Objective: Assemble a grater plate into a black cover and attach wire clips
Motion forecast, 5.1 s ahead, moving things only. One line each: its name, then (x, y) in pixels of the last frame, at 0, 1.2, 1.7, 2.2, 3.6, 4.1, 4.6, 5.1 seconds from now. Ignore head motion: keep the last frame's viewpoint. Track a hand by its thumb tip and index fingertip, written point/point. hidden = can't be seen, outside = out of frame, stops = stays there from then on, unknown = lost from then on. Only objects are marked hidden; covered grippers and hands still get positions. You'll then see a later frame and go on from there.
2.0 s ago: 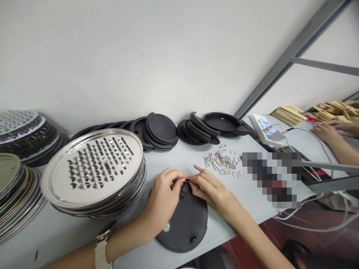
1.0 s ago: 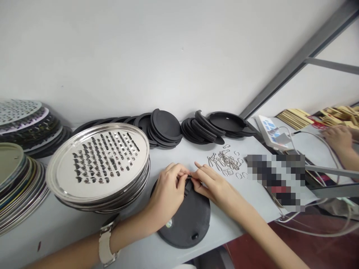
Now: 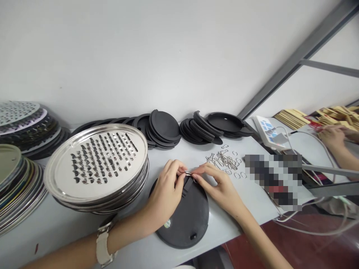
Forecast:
small metal wire clip: (190, 174) (191, 178) (192, 181) stops
left hand: (182, 174)/(187, 173) (188, 193)/(189, 169) (189, 193)/(193, 173) (190, 193)/(192, 175) (191, 195)/(195, 180) (191, 197)/(195, 179) (191, 197)/(193, 173) (191, 196)/(196, 178)
right hand: (197, 176)/(193, 178) (199, 185)/(192, 180) (199, 188)/(191, 183) (199, 190)/(191, 185) (201, 189)/(193, 185) (200, 188)/(193, 185) (204, 190)/(198, 184) (201, 189)/(195, 185)

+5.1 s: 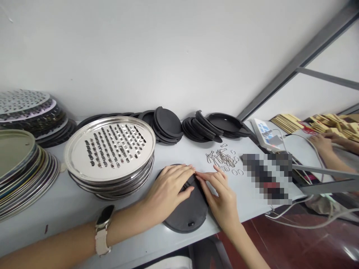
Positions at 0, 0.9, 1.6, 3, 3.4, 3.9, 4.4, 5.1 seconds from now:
round black plastic cover: (182, 199) (182, 199) (182, 199) (182, 202) (183, 203) (184, 205) (183, 207) (186, 211)
small metal wire clip: (195, 173) (197, 174) (198, 176) (201, 182) (202, 184) (202, 186) (203, 189) (205, 192)
left hand: (193, 187)/(197, 170) (195, 188)/(199, 172) (196, 191)/(203, 175) (201, 218)/(204, 178) (202, 214)/(205, 180) (201, 215)/(206, 182) (200, 213)/(206, 186) (200, 216)/(207, 187)
right hand: (201, 181)/(196, 177) (202, 183)/(198, 180) (202, 184)/(201, 186) (206, 187)/(203, 192) (206, 190)/(205, 197) (206, 193)/(208, 202) (206, 194)/(210, 205) (208, 199)/(210, 209)

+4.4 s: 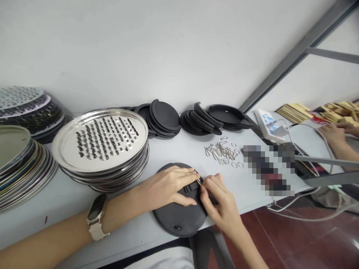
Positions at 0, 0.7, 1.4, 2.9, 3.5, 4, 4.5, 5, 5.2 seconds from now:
round black plastic cover: (179, 200) (181, 203) (181, 205) (175, 185) stops
small metal wire clip: (200, 182) (201, 185) (203, 186) (186, 157) (187, 160) (189, 164) (191, 167) (189, 161) (190, 163)
left hand: (196, 205)/(202, 178) (196, 207)/(203, 179) (197, 209)/(205, 182) (180, 173)/(178, 150) (181, 166)/(188, 155) (182, 164)/(187, 167) (186, 168)/(190, 170) (181, 161)/(187, 160) (183, 161)/(186, 157)
right hand: (203, 186)/(206, 197) (205, 191)/(207, 201) (205, 192)/(208, 204) (194, 160)/(190, 161) (194, 160)/(192, 163) (196, 161)/(192, 161) (193, 169)/(187, 166) (220, 152)/(210, 154) (202, 164)/(201, 148)

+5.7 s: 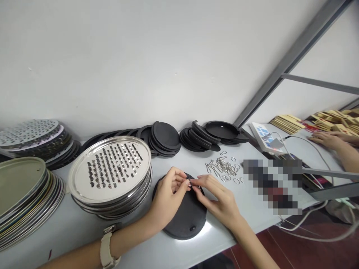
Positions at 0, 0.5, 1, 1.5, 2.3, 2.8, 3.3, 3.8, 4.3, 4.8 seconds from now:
small metal wire clip: (190, 183) (190, 176) (187, 176) (188, 177) (189, 179) (189, 179) (188, 178) (190, 175) (190, 178) (191, 179)
left hand: (188, 179)/(186, 179) (187, 189)/(186, 175) (187, 186)/(188, 176) (181, 176)/(188, 181) (183, 177)/(187, 184) (185, 176)/(188, 185) (184, 177)/(188, 185) (182, 182)/(190, 188) (183, 178)/(188, 185) (205, 219)/(186, 175)
right hand: (198, 189)/(191, 185) (198, 182)/(192, 176) (198, 182)/(189, 177) (197, 184)/(190, 179) (189, 181)/(191, 178) (189, 180)/(189, 176) (187, 180)/(189, 176) (189, 179)/(188, 177) (196, 179)/(194, 182) (199, 181)/(192, 180)

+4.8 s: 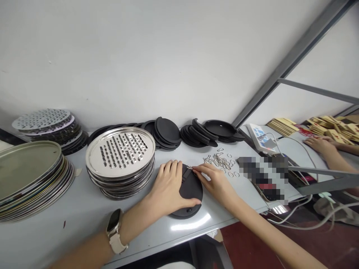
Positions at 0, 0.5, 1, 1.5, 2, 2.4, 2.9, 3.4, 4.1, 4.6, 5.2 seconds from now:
round black plastic cover: (180, 191) (184, 193) (184, 191) (184, 193) (185, 192) (185, 192) (185, 193) (184, 193) (186, 196) (188, 199) (188, 200)
left hand: (200, 202)/(185, 165) (205, 196)/(184, 164) (205, 195)/(183, 164) (205, 194)/(183, 164) (205, 194)/(184, 164) (205, 195)/(184, 165) (205, 194)/(190, 160) (183, 169)/(193, 165) (186, 167)/(187, 174) (184, 170)/(188, 173) (180, 173)/(185, 176)
right hand: (197, 171)/(191, 170) (198, 172)/(190, 167) (197, 173)/(189, 169) (196, 172)/(187, 168) (196, 171)/(187, 168) (196, 174)/(187, 171) (197, 175)/(186, 171) (197, 176)/(186, 172) (197, 180)/(187, 171) (198, 181)/(187, 171) (194, 180)/(185, 172)

